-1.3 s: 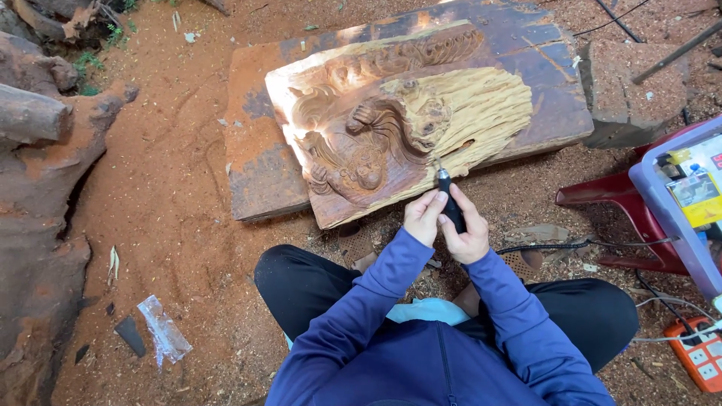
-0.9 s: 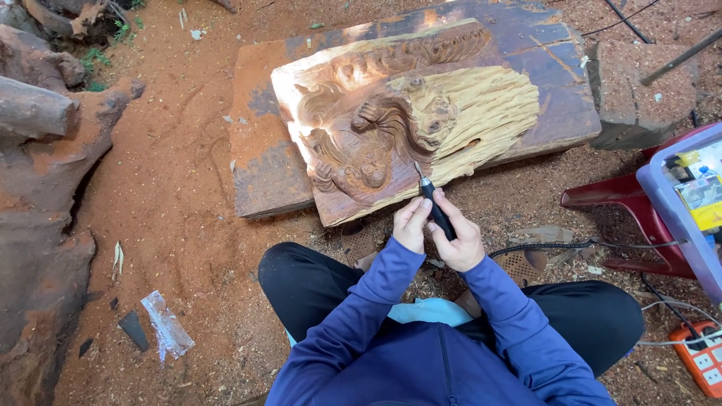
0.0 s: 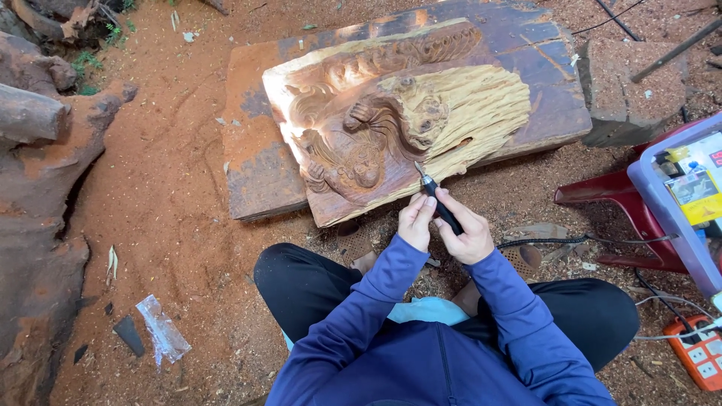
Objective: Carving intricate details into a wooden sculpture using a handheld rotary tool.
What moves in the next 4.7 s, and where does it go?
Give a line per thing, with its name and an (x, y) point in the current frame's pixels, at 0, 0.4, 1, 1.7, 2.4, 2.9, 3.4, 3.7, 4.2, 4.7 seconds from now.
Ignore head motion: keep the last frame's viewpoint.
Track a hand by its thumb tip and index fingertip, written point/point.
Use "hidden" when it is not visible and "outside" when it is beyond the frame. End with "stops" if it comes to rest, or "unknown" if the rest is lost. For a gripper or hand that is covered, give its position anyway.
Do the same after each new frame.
black handheld rotary tool: (440, 203) (445, 200) (446, 226) (394, 180) stops
left hand: (435, 197)/(444, 189) (438, 196)/(448, 187) (443, 221)/(455, 216) (394, 183)/(408, 194) (393, 179)/(407, 198) (394, 179)/(407, 197) (390, 176)/(402, 189) (391, 175)/(402, 187) (392, 173)/(403, 193) (395, 177)/(406, 199)
right hand: (441, 218)/(439, 192) (443, 215)/(444, 189) (442, 250)/(452, 215) (401, 207)/(394, 177) (399, 205)/(394, 175) (399, 204)/(395, 175) (396, 202)/(389, 172) (395, 202)/(390, 171) (398, 201)/(394, 171) (399, 204)/(396, 173)

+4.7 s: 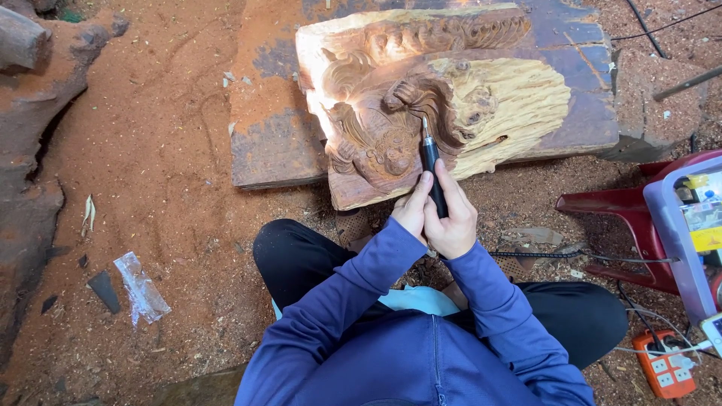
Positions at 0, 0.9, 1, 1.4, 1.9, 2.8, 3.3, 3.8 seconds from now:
black handheld rotary tool: (433, 167) (441, 183) (451, 201) (468, 243) (493, 249) (486, 227) (477, 232) (475, 230)
left hand: (432, 166)/(437, 191) (442, 189)/(446, 195) (445, 204)/(450, 196) (471, 236)/(482, 231) (495, 250)/(503, 239) (488, 223)/(500, 237) (477, 231)/(488, 245) (475, 232)/(485, 246)
right hand: (431, 195)/(436, 163) (436, 211)/(449, 180) (443, 225)/(458, 195) (457, 266)/(484, 232) (481, 272)/(511, 229) (595, 307)/(618, 291) (588, 315)/(621, 312) (590, 310)/(617, 306)

